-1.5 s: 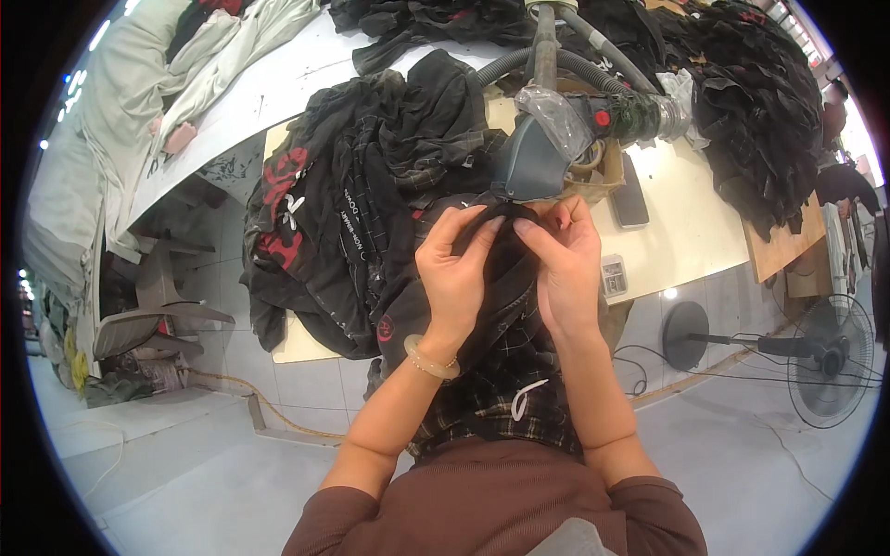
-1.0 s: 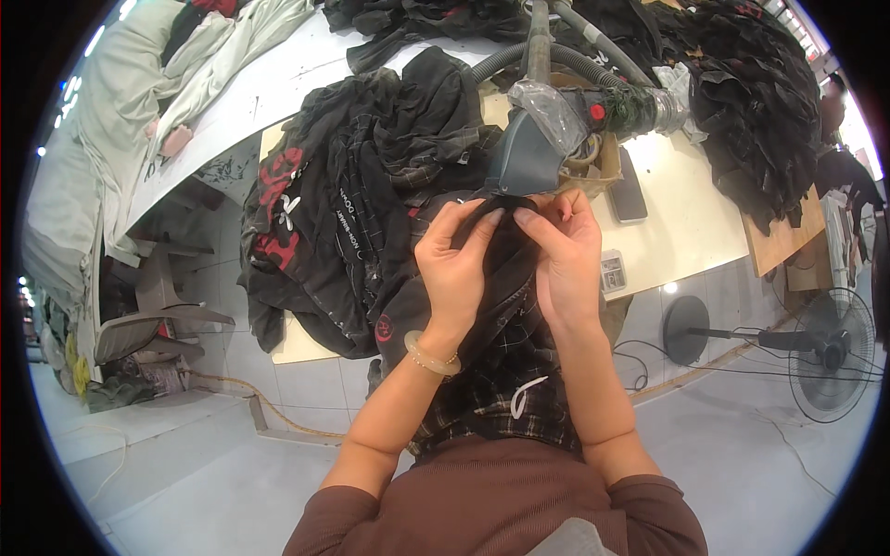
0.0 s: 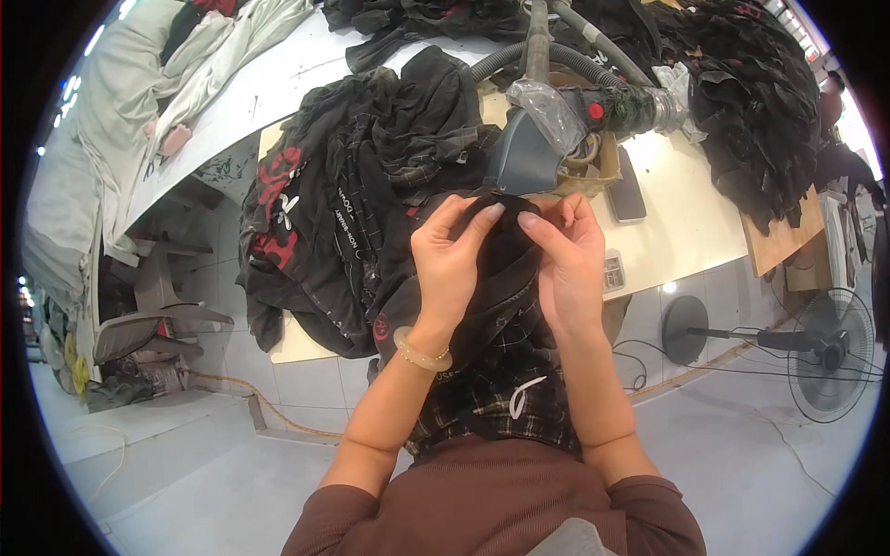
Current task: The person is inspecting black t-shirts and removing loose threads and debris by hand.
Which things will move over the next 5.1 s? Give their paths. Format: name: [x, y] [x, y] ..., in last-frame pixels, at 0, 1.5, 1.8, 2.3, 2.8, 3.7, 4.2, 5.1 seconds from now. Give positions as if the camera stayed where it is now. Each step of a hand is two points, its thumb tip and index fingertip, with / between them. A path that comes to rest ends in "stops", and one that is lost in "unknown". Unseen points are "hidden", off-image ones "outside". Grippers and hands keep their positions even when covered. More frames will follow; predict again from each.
black printed t-shirt: [498, 274] [487, 300] [498, 300] [501, 295] [500, 294] [500, 298] [500, 297] [504, 289]
left hand: [497, 211]/[498, 204] [468, 312]/[470, 314] [429, 305]/[437, 288] [415, 247]/[440, 251] [463, 256]/[475, 254] [488, 273]/[476, 241] [490, 277]/[472, 245] [487, 240]/[489, 228]
right hand: [528, 218]/[566, 220] [502, 355]/[510, 355] [592, 276]/[602, 284] [620, 262]/[617, 258] [582, 262]/[579, 256] [532, 229]/[525, 241] [511, 247]/[514, 253] [557, 244]/[560, 235]

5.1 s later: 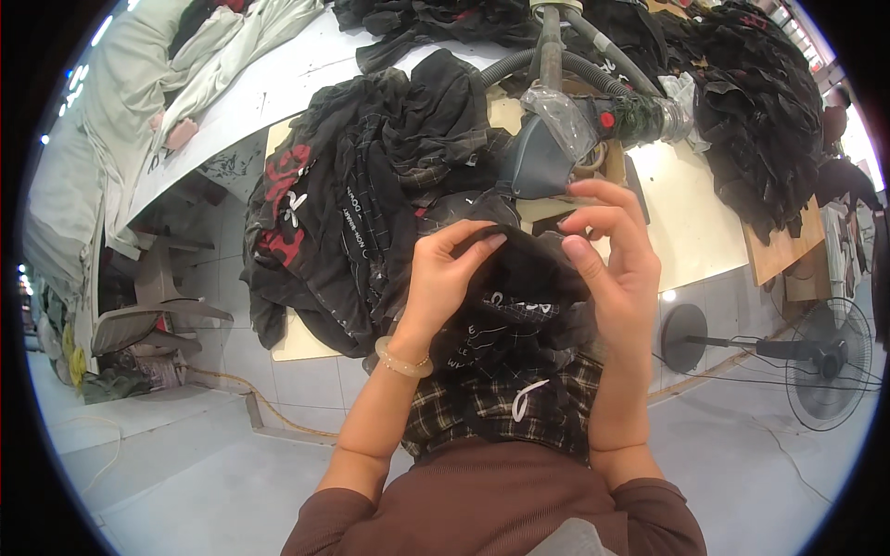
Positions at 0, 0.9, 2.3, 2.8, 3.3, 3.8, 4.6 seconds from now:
black printed t-shirt: [512, 292] [509, 288] [513, 285] [521, 282] [519, 300] [503, 308] [515, 302]
left hand: [497, 243]/[498, 231] [511, 215]/[514, 201] [495, 216]/[502, 207] [493, 211]/[513, 206] [493, 305]/[496, 257] [499, 283]/[495, 243] [517, 332]/[508, 275]
right hand: [569, 248]/[572, 239] [538, 241]/[549, 236] [530, 234]/[546, 219] [542, 225]/[551, 231] [586, 260]/[597, 263] [523, 277]/[531, 271] [534, 265]/[538, 264]

